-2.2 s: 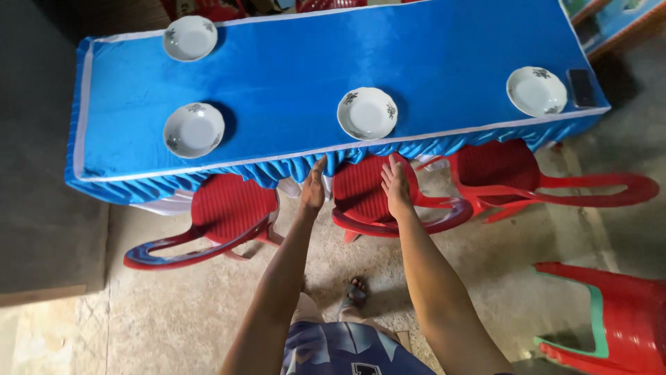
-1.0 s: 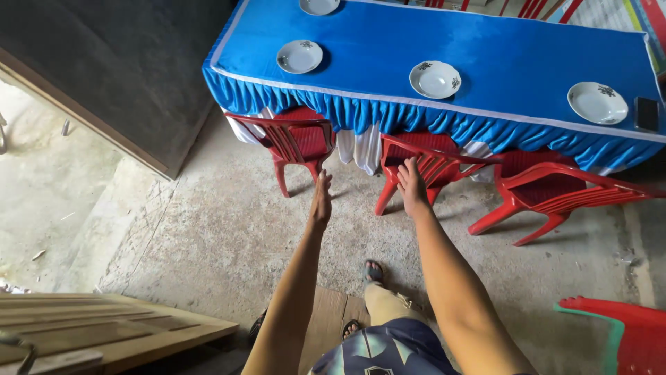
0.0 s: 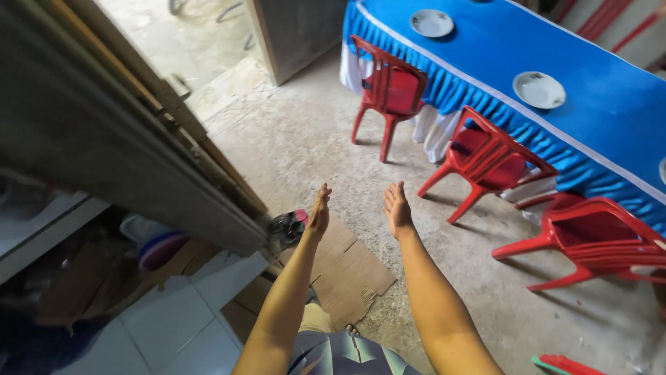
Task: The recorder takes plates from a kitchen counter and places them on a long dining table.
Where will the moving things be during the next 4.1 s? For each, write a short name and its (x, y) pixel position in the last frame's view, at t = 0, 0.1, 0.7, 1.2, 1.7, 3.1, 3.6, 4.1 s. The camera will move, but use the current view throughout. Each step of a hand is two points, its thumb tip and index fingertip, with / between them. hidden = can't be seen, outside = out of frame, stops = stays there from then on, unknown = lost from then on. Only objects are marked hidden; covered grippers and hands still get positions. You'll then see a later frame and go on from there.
left hand: (323, 189)/(325, 183) (306, 195)/(309, 189) (160, 271)/(174, 252) outside/(4, 331) outside outside outside outside
right hand: (403, 182)/(390, 184) (386, 184)/(374, 185) (252, 219)/(252, 218) (91, 272)/(109, 266) outside/(12, 279) outside outside outside

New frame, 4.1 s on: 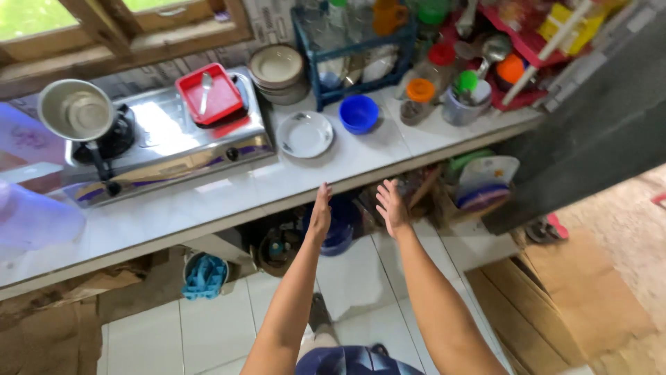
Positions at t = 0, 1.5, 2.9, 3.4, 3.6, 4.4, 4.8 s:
white floral-patterned plate: (305, 134) (305, 134) (309, 92) (311, 87) (310, 85) (305, 74) (315, 77)
left hand: (321, 189)/(325, 182) (284, 97)/(281, 99) (302, 102)/(295, 96) (316, 101)/(308, 90) (318, 99)/(311, 87) (316, 98)/(323, 77) (305, 99)/(310, 93)
right hand: (396, 183)/(385, 180) (324, 97)/(327, 101) (323, 103)/(326, 104) (323, 98)/(327, 100) (323, 97)/(327, 98) (323, 92)/(327, 92) (334, 89)/(338, 90)

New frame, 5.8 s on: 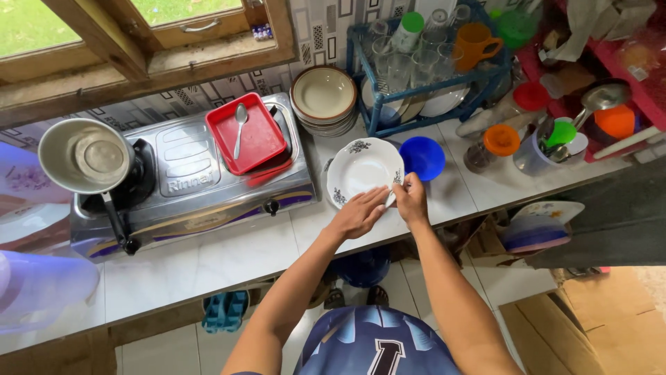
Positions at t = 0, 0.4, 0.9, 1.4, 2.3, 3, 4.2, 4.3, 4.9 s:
white floral-patterned plate: (365, 175) (366, 181) (360, 194) (368, 204) (457, 244) outside outside outside outside
left hand: (383, 209)/(388, 189) (329, 187)/(342, 185) (320, 198)/(338, 189) (330, 205)/(348, 201) (413, 220)/(431, 218) (605, 323)/(598, 313) outside outside outside
right hand: (393, 183)/(401, 186) (399, 186)/(404, 179) (347, 209)/(361, 183) (349, 224)/(343, 204) (498, 260)/(497, 246) outside outside outside outside

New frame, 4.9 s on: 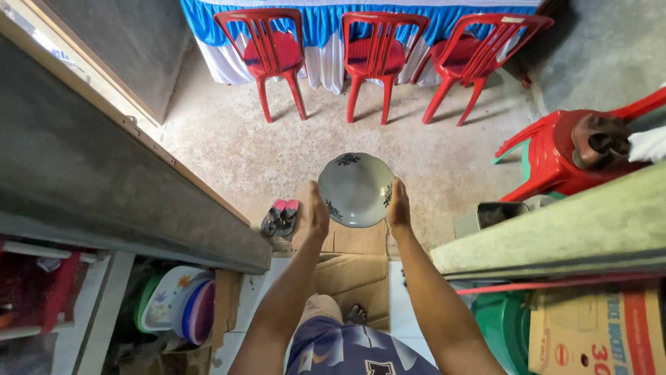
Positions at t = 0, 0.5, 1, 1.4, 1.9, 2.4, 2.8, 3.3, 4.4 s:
white floral-patterned plate: (357, 190) (367, 134) (351, 67) (343, 32) outside outside outside outside outside
left hand: (312, 183)/(318, 177) (327, 129)/(331, 128) (317, 54)/(330, 57) (312, 22)/(322, 26) outside outside outside outside outside
right hand: (398, 180)/(391, 175) (404, 121)/(396, 121) (383, 59)/(377, 61) (373, 23)/(367, 24) outside outside outside outside outside

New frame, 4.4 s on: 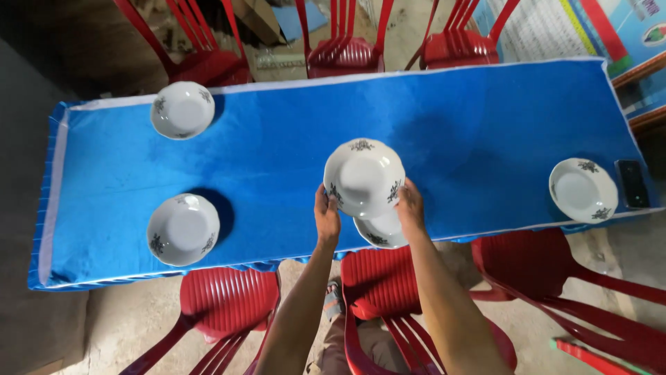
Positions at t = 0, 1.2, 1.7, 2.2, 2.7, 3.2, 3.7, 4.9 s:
white floral-patterned plate: (364, 177) (369, 109) (368, 96) (365, 94) (361, 95) (360, 96) (360, 95) (364, 89)
left hand: (333, 195)/(328, 181) (349, 126)/(339, 116) (348, 112)/(339, 106) (354, 117)/(336, 104) (357, 118)/(349, 110) (366, 118)/(361, 105) (372, 120)/(370, 105) (335, 125)/(325, 122)
right hand: (401, 188)/(399, 177) (396, 114)/(393, 109) (392, 105)/(394, 99) (385, 105)/(392, 94) (384, 108)/(387, 102) (383, 110)/(384, 102) (383, 110)/(384, 104) (381, 111)/(383, 113)

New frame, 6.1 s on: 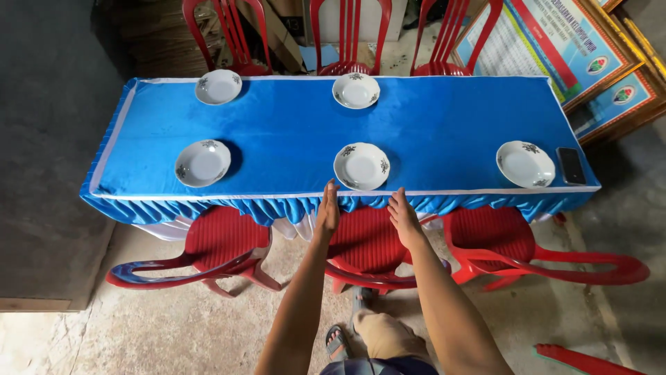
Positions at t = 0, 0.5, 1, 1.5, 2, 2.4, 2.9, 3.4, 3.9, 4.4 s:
left hand: (329, 185)/(332, 179) (328, 211)/(327, 199) (331, 232)/(325, 217) (304, 291)/(296, 272) outside outside outside outside outside unknown
right hand: (404, 189)/(393, 193) (409, 205)/(398, 203) (413, 214)/(394, 211) (373, 243)/(352, 241) (369, 336)/(345, 316) outside outside outside outside outside

